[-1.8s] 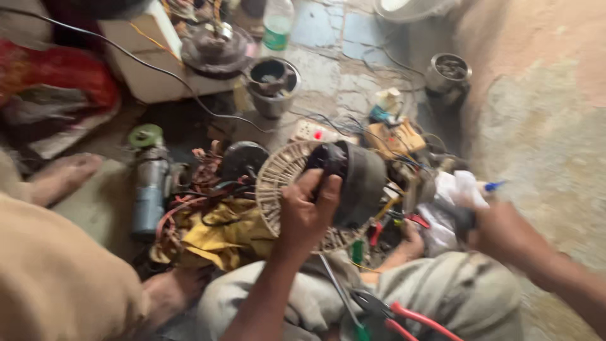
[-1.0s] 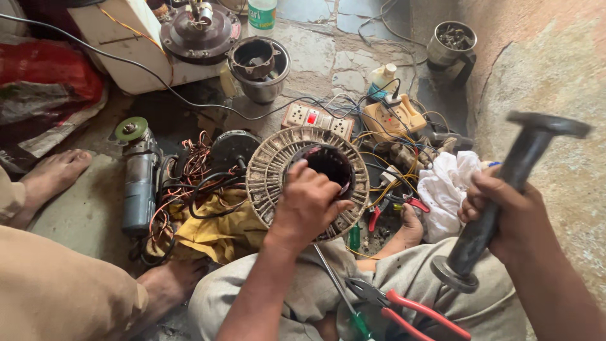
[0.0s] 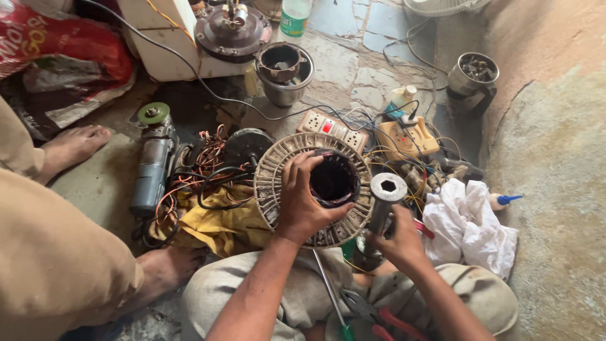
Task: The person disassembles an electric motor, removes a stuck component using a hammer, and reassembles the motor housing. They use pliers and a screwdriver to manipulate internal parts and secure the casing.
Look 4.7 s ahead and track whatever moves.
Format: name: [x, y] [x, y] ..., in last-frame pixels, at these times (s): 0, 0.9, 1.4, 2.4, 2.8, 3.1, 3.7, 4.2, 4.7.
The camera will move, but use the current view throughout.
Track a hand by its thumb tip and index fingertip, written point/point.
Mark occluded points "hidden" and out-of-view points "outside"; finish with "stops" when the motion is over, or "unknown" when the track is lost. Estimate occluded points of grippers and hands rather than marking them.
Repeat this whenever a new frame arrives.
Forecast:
dark ring-shaped motor stator: [333, 178] [339, 193] [330, 177] [340, 183] [345, 188] [350, 199] [345, 178] [281, 151] [287, 152]
black bowl-shaped motor housing: [334, 181] [336, 179] [337, 179] [349, 186] [363, 191] [367, 187] [377, 178] [354, 191] [354, 191]
metal rod with flanged ends: [379, 220] [451, 187] [416, 261] [492, 212] [398, 176] [359, 187] [444, 182] [477, 185] [418, 222]
left hand: [349, 203]/[320, 157] [370, 224]/[333, 165] [347, 201]/[314, 156] [359, 212]/[325, 163] [367, 221]/[327, 153] [373, 221]/[338, 160] [371, 216]/[316, 147] [244, 149]/[264, 140] [249, 153]/[281, 136]
right hand: [370, 235]/[390, 201] [505, 168]/[489, 187] [423, 193]/[409, 210] [571, 190]/[558, 207] [442, 155]/[441, 160] [380, 164]/[378, 186] [495, 196]/[491, 202] [509, 174]/[502, 166] [396, 217]/[410, 208]

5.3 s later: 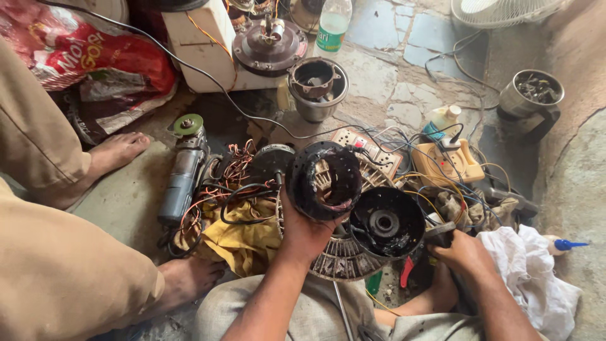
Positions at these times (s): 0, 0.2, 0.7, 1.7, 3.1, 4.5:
dark ring-shaped motor stator: [325, 180] [326, 180] [332, 181] [340, 182] [457, 152] [382, 41]
black bowl-shaped motor housing: [386, 222] [386, 222] [386, 222] [386, 222] [362, 215] [369, 216]
left hand: [283, 176]/[324, 161] [283, 178]/[320, 163] [299, 177]/[322, 167] [311, 190]/[319, 166] [333, 203]/[331, 191] [340, 207]/[338, 194]
right hand: [425, 246]/[444, 237] [424, 244]/[443, 235] [452, 209]/[462, 219] [332, 209]/[364, 143] [500, 151]/[462, 131] [404, 80]/[397, 83]

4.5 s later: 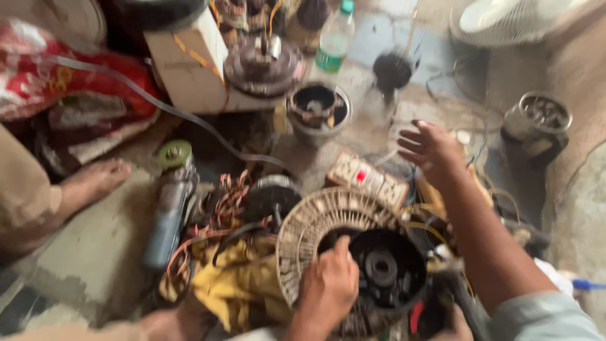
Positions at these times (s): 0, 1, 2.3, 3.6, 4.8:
black bowl-shaped motor housing: [383, 268] [421, 256] [416, 269] [433, 284] [386, 293]
left hand: [350, 258]/[347, 240] [384, 261]/[371, 229] [380, 258]/[378, 230] [389, 293]/[385, 263] [353, 265]/[358, 253]
right hand: [419, 114]/[408, 114] [469, 253]/[415, 241] [448, 257]/[410, 249] [451, 255]/[415, 253] outside

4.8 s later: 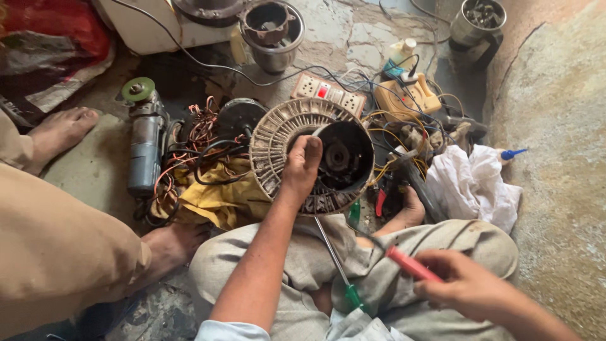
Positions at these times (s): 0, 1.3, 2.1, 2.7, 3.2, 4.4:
black bowl-shaped motor housing: [341, 155] [353, 161] [347, 161] [344, 156] [348, 154] [334, 158]
large red-handled pliers: [402, 260] [374, 208] [367, 205] [374, 200] [386, 196] [400, 175]
left hand: [314, 141]/[321, 143] [345, 131]/[328, 128] [335, 129]/[323, 138] [332, 129]/[311, 125] [348, 152]/[352, 140] [331, 179]/[308, 170]
right hand: [419, 294]/[406, 273] [389, 240]/[365, 226] [391, 241]/[361, 207] [406, 240]/[372, 201] [405, 229]/[388, 194] [401, 208]/[396, 178]

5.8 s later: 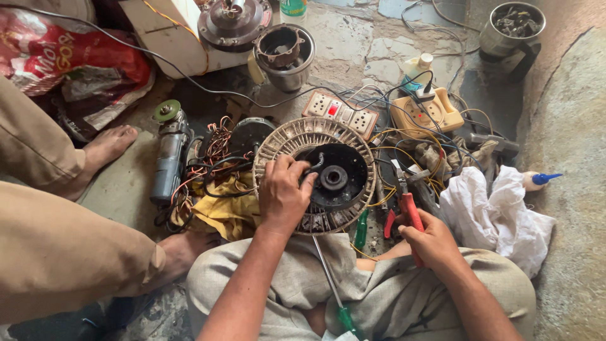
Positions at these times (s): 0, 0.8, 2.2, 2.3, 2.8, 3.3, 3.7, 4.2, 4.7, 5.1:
large red-handled pliers: [407, 201] [406, 203] [380, 225] [381, 225] [382, 226] [385, 232] stops
dirty beige rag: [456, 156] [456, 156] [456, 156] [456, 156] [456, 156] [456, 156] [459, 154] [605, 106] [498, 161] [477, 173]
left hand: [315, 175]/[302, 161] [314, 188]/[307, 159] [311, 177]/[308, 160] [312, 177]/[308, 159] [308, 178]/[306, 161] [304, 177]/[296, 161] [302, 179]/[294, 162] [302, 178]/[295, 163] [442, 198]/[431, 172] [405, 178]/[391, 164]
right hand: [403, 229]/[400, 220] [401, 229]/[403, 225] [392, 234]/[390, 224] [392, 233]/[389, 223] [395, 226]/[394, 216] [432, 196]/[430, 181] [445, 159]/[450, 147] outside [561, 164]/[526, 150] [600, 157]/[565, 140]

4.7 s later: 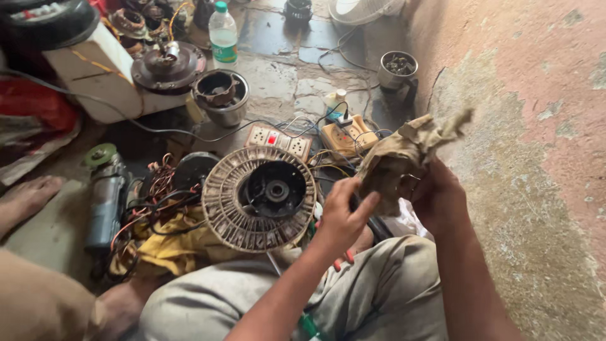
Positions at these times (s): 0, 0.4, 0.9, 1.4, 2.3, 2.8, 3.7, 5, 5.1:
black bowl-shaped motor housing: [276, 189] [276, 189] [276, 189] [276, 189] [326, 148] [332, 138] [316, 158] [250, 192] [252, 196]
dirty beige rag: [400, 161] [389, 173] [345, 243] [244, 247] [249, 207] [277, 153] [255, 208] [257, 235] [257, 235]
left hand: [367, 194]/[356, 176] [337, 183]/[326, 174] [327, 272]/[331, 234] [218, 293]/[229, 272] [195, 186]/[233, 182] [259, 166]/[264, 177] [196, 245]/[209, 231] [255, 226]/[228, 198] [238, 226]/[228, 208]
right hand: [438, 158]/[416, 151] [458, 149]/[437, 141] [370, 223]/[338, 226] [201, 323]/[207, 308] [350, 143]/[350, 128] [361, 135]/[362, 119] [344, 153]/[343, 138] [264, 206]/[256, 177] [273, 218]/[255, 201]

